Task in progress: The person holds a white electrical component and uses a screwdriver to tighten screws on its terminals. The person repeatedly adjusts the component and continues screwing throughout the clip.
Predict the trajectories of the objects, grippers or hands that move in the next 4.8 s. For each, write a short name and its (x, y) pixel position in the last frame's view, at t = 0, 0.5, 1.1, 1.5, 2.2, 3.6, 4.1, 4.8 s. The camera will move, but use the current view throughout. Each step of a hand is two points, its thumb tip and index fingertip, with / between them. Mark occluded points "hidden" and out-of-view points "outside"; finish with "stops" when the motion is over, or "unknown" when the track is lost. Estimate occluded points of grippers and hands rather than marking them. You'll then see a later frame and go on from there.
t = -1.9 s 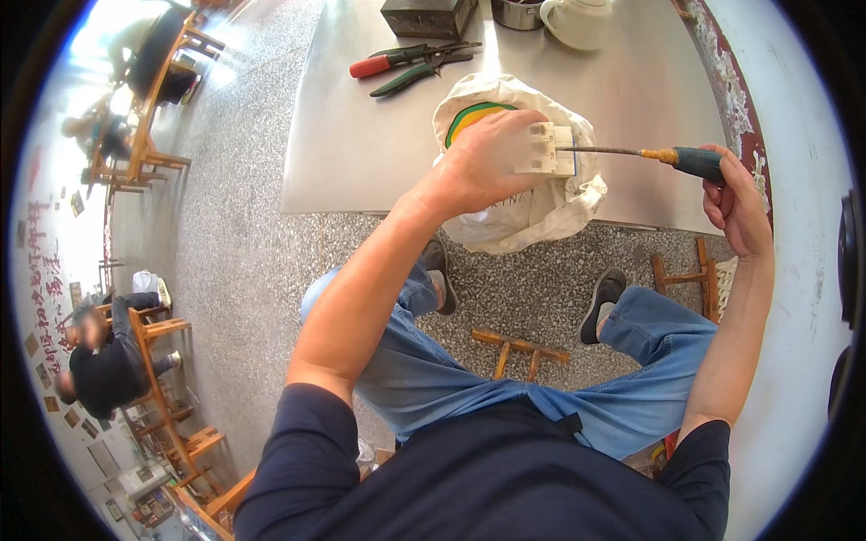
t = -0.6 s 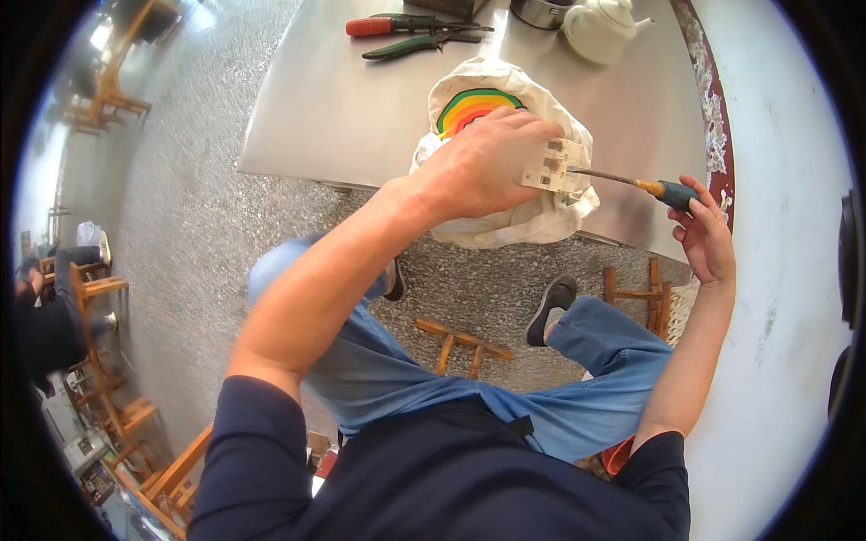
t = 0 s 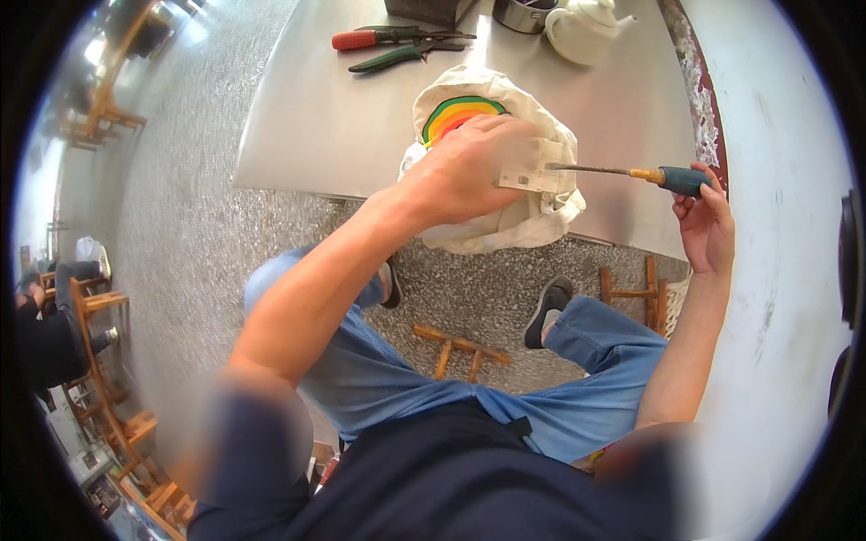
white electrical contactor block: (534, 165) (503, 148) (502, 147) (501, 147) (501, 147) (492, 144) (494, 145) (499, 147)
teal and yellow screwdriver: (652, 176) (648, 155) (638, 147) (638, 148) (639, 157) stops
left hand: (516, 190)/(538, 132) (485, 174)/(504, 116) (479, 175)/(500, 112) stops
right hand: (705, 188)/(693, 162) (715, 180)/(708, 147) (708, 175)/(702, 138) (709, 182)/(707, 138) (706, 200)/(720, 157) (706, 207)/(725, 167) stops

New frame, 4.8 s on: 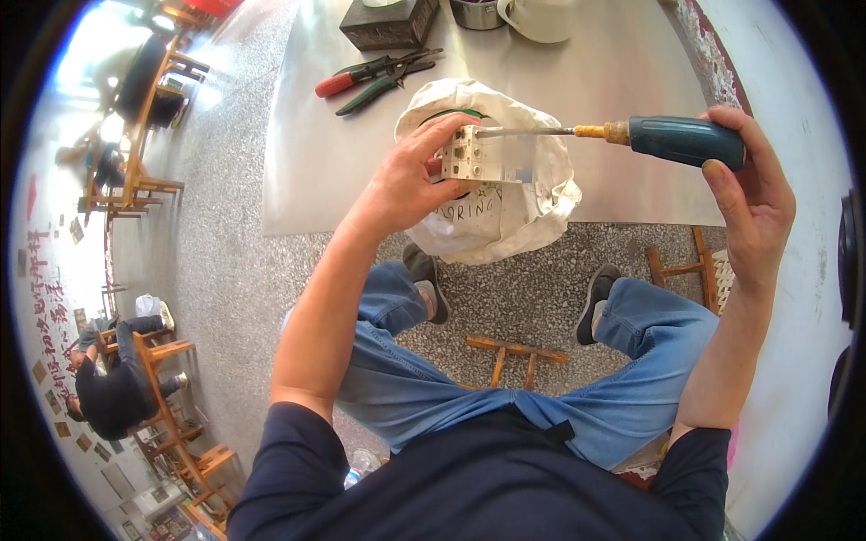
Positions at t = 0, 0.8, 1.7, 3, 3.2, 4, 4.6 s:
white electrical contactor block: (484, 153) (486, 156) (487, 157) (498, 151) (502, 156) (523, 167) (525, 167)
teal and yellow screwdriver: (617, 133) (620, 132) (621, 137) (638, 128) (651, 134) (661, 139) (660, 138)
left hand: (468, 185)/(477, 121) (469, 186)/(478, 122) (470, 189)/(480, 123) (487, 180)/(487, 109) (500, 186)/(487, 89) (514, 192)/(498, 92) (519, 189)/(500, 89)
right hand: (705, 165)/(716, 110) (712, 139)/(712, 119) (713, 157)/(713, 123) (724, 122)/(696, 97) (712, 130)/(698, 104) (704, 129)/(686, 122) (707, 117)/(681, 106)

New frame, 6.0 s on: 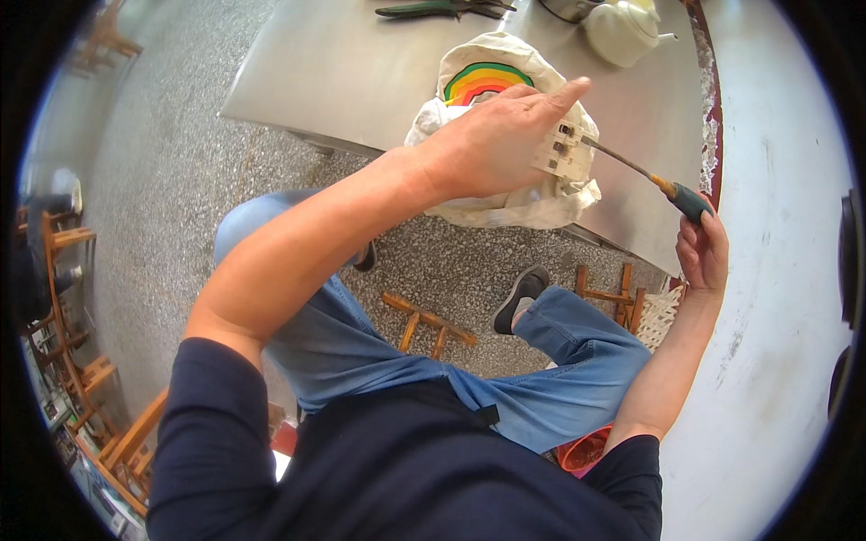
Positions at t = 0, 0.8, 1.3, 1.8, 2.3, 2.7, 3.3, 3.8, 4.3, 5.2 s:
right hand: (712, 201)/(687, 194) (699, 190)/(685, 172) (702, 193)/(686, 179) (718, 191)/(689, 172) (695, 193)/(694, 165) (699, 195)/(693, 170) stops

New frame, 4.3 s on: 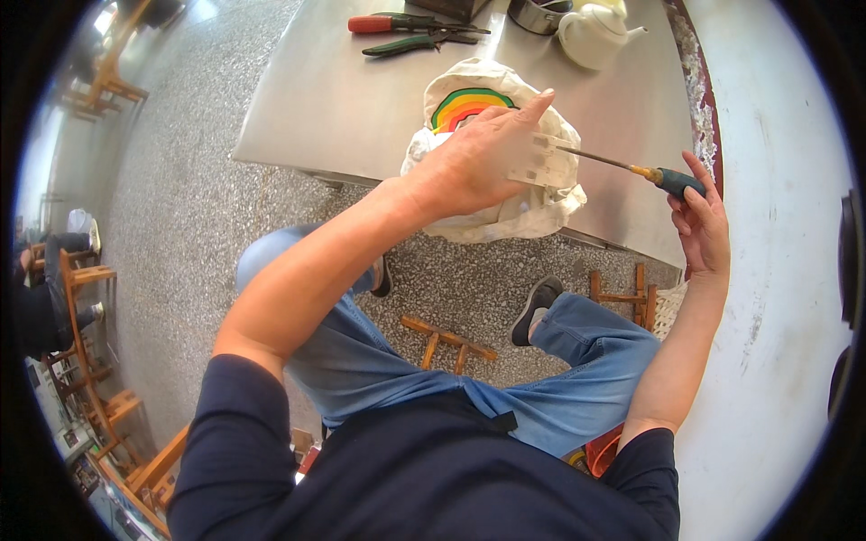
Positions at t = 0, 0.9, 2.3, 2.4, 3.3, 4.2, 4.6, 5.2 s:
white electrical contactor block: (544, 161) (544, 160) (545, 160) (545, 159) (516, 143) (499, 147) (499, 147) (507, 147)
teal and yellow screwdriver: (649, 173) (649, 171) (652, 174) (650, 173) (653, 184) (630, 182) (628, 181) (640, 187)
left hand: (525, 179)/(546, 90) (526, 179)/(546, 88) (528, 181)/(543, 87) (528, 180)/(542, 85) (499, 168)/(517, 108) (477, 171)/(494, 110) (475, 171)/(493, 109) (486, 171)/(506, 112)
right hand: (693, 174)/(679, 158) (691, 177)/(684, 155) (688, 186)/(681, 160) (688, 187)/(680, 163) (702, 192)/(694, 172) (689, 207)/(685, 169) (684, 205)/(683, 172) (695, 208)/(694, 183)

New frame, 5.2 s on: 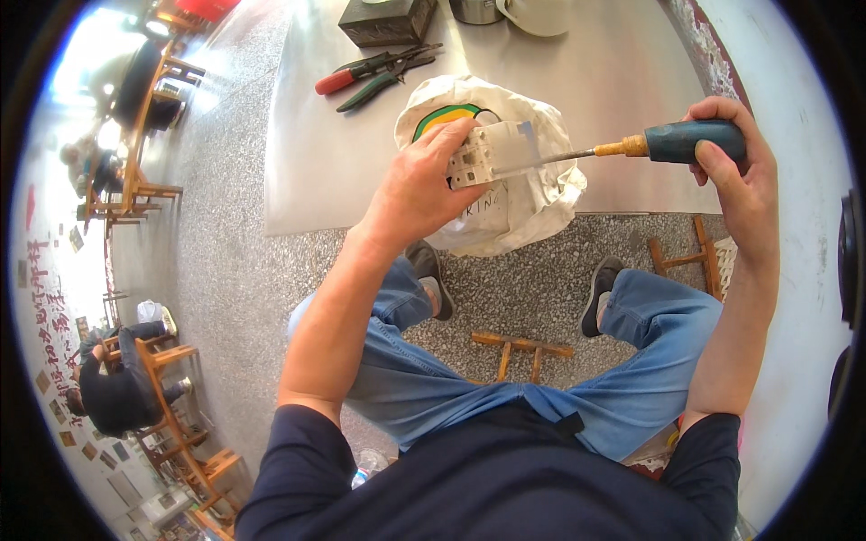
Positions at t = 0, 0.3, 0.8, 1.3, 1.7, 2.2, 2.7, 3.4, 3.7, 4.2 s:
white electrical contactor block: (491, 153) (499, 150) (504, 143) (491, 152) (489, 158) (483, 158) (484, 157) (486, 157) (490, 157) (511, 153)
teal and yellow screwdriver: (633, 146) (645, 139) (644, 138) (633, 157) (627, 167) (627, 169) (620, 169) (616, 167) (618, 173) (648, 149)
left hand: (480, 183)/(475, 120) (490, 181)/(488, 120) (494, 174)/(488, 117) (483, 184)/(475, 120) (477, 186)/(471, 125) (471, 188)/(469, 125) (471, 186)/(468, 124) (471, 184)/(472, 122) (471, 186)/(476, 122) (497, 182)/(503, 111)
right hand: (700, 147)/(692, 117) (708, 131)/(704, 104) (710, 152)/(709, 110) (702, 182)/(700, 133) (700, 192)/(698, 142) (706, 200)/(702, 143) (705, 206)/(698, 155) (697, 201)/(694, 172) (698, 202)/(694, 176) (710, 141)/(699, 113)

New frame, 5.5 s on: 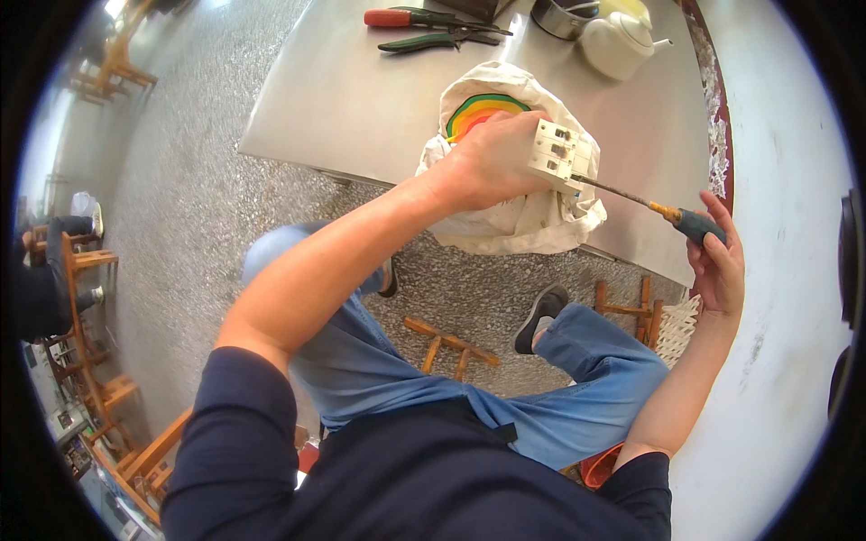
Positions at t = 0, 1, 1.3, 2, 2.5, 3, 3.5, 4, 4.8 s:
white electrical contactor block: (559, 156) (562, 144) (561, 134) (562, 136) (559, 136) (559, 136) (554, 133) (548, 135) (541, 137)
teal and yellow screwdriver: (668, 214) (672, 199) (671, 188) (675, 177) (674, 173) (670, 175) (668, 171) (668, 172) (660, 174)
left hand: (547, 185)/(552, 123) (549, 178)/(548, 123) (559, 160)/(551, 119) (569, 141)/(549, 126) (572, 132)/(544, 130) (574, 132)/(545, 131) (567, 128)/(542, 132) (555, 98)/(538, 133) (544, 77)/(536, 123)
right hand: (708, 222)/(699, 194) (712, 214)/(701, 188) (716, 204)/(699, 186) (716, 193)/(699, 174) (713, 198)/(700, 172) (711, 194)/(697, 173) (712, 192)/(700, 167) (712, 194)/(696, 168) (705, 191)/(690, 172)

